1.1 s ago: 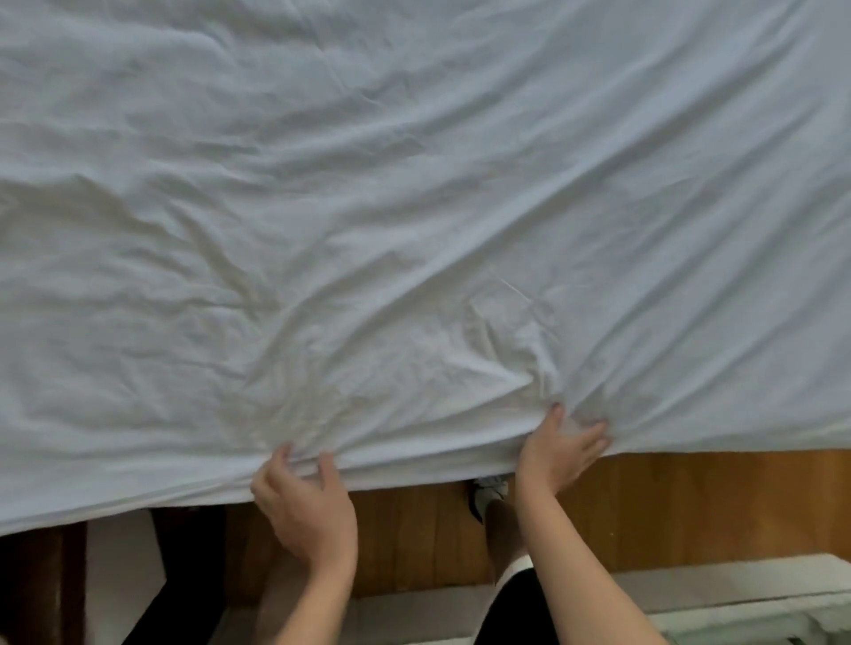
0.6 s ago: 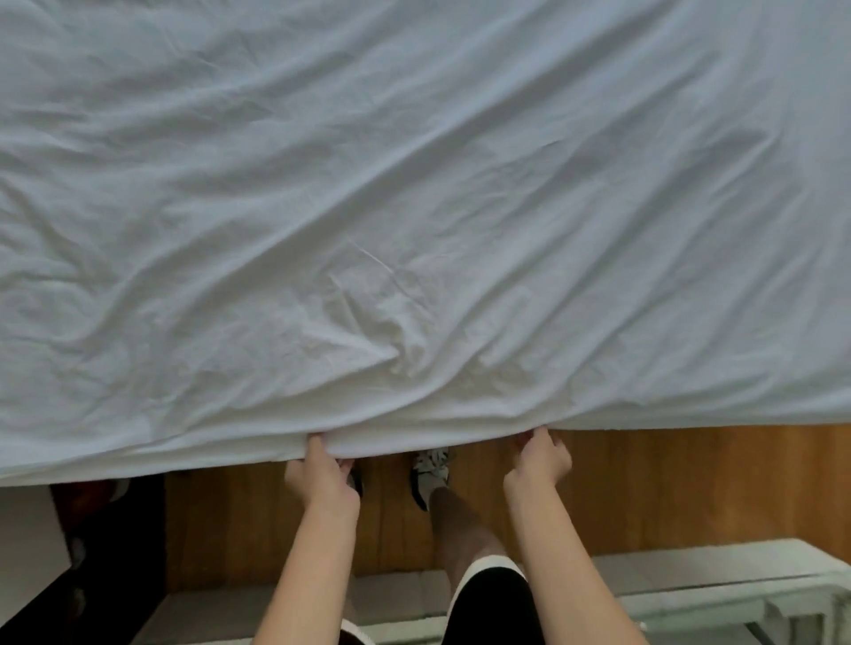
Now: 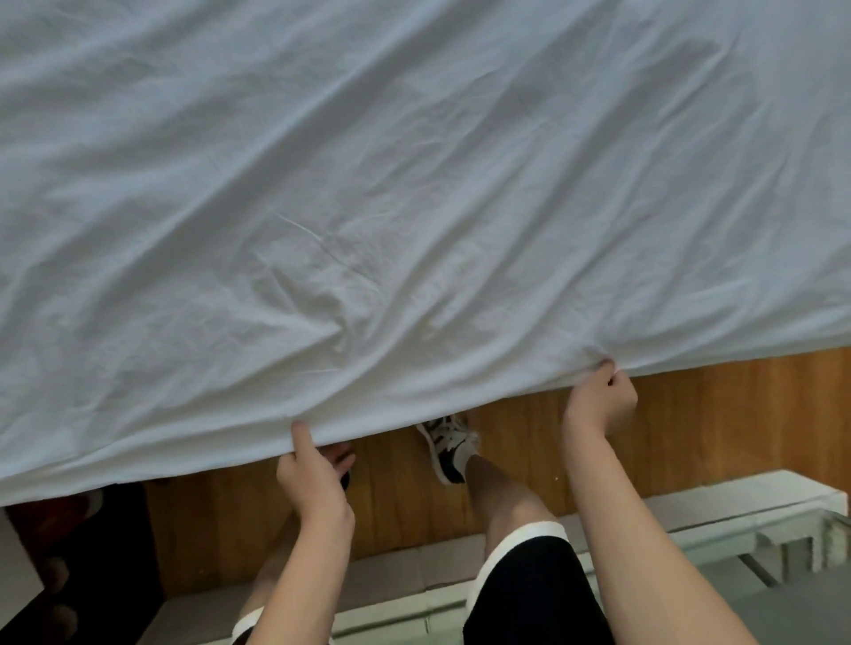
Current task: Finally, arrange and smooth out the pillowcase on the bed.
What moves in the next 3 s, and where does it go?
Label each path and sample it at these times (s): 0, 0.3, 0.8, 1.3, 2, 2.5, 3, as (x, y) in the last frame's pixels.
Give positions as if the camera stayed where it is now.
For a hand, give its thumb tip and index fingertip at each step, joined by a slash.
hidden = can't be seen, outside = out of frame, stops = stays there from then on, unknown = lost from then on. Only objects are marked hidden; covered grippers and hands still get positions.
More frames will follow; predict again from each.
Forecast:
white bed sheet: (392, 219) (484, 200) (688, 177) (674, 181) outside (802, 164) (816, 166)
left hand: (301, 422)/(316, 426) (467, 390)/(478, 392) (627, 371)/(646, 370) (827, 291)/(814, 254) outside outside (819, 216)/(793, 182)
right hand: (613, 368)/(588, 381) (652, 359)/(629, 372) outside/(838, 330) outside outside outside outside

